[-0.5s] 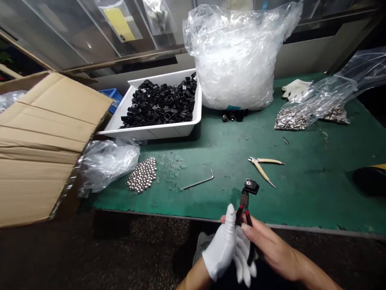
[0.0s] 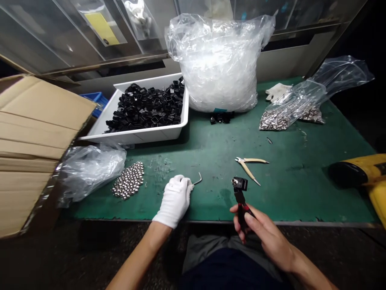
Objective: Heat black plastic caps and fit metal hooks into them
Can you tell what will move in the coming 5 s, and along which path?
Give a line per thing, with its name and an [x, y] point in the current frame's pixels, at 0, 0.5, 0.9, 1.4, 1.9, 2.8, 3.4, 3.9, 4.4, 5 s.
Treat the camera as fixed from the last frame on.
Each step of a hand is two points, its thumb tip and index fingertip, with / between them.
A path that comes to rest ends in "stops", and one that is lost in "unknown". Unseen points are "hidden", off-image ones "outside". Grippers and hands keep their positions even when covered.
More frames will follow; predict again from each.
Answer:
red and black pliers: [242, 207] [241, 209] [238, 209] [238, 211] [239, 211] [243, 220] [246, 222] [248, 225] [248, 232] [243, 234]
black plastic cap with metal fitting: [240, 184] [238, 187] [230, 190] [226, 193] [213, 194] [222, 209] [226, 211] [229, 215] [231, 214] [232, 214]
L-shaped metal hex key: [195, 183] [199, 192] [190, 205] [189, 205] [197, 203] [203, 208] [205, 208] [203, 208] [204, 206] [208, 206]
left hand: [192, 184]/[190, 186] [201, 200]/[206, 201] [204, 206]/[210, 216] [204, 207]/[208, 216] [203, 205]/[205, 215] [206, 213]/[208, 227] [209, 212]/[209, 226] [211, 214]/[210, 228] [213, 214]/[212, 231] [214, 215]/[214, 232]
right hand: [246, 213]/[233, 214] [243, 217]/[234, 212] [238, 219]/[232, 213] [236, 219]/[235, 217] [240, 221]/[235, 206] [247, 232]/[244, 240] [249, 237]/[244, 238] [252, 240]/[249, 244] [248, 247]/[246, 253] [240, 254]/[238, 254]

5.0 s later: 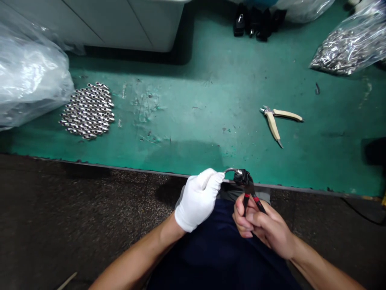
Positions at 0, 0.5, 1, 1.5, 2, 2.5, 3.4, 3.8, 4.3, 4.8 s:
red and black pliers: [251, 197] [246, 194] [244, 193] [251, 215] [254, 219] [253, 212] [253, 193] [246, 189] [240, 185] [233, 185]
black plastic cap with metal fitting: [241, 176] [241, 173] [240, 172] [222, 193] [228, 194] [229, 189] [242, 169] [239, 165] [236, 161] [232, 159]
L-shaped metal hex key: [226, 172] [225, 168] [223, 166] [210, 183] [214, 185] [216, 186] [231, 168] [228, 163] [224, 160] [220, 159]
left hand: [218, 175]/[214, 192] [220, 172]/[216, 189] [215, 171]/[215, 188] [207, 180]/[196, 198] [212, 182]/[198, 199] [216, 187]/[206, 200] [224, 172]/[218, 189] [223, 167]/[217, 186] [220, 164]/[219, 181] [216, 163]/[218, 181]
right hand: [245, 216]/[243, 216] [239, 213]/[236, 208] [237, 213]/[232, 207] [264, 248]/[235, 220] [269, 248]/[244, 215] [263, 230]/[247, 207] [248, 213]/[244, 212] [241, 210]/[238, 207] [229, 203]/[228, 200] [222, 199]/[221, 199]

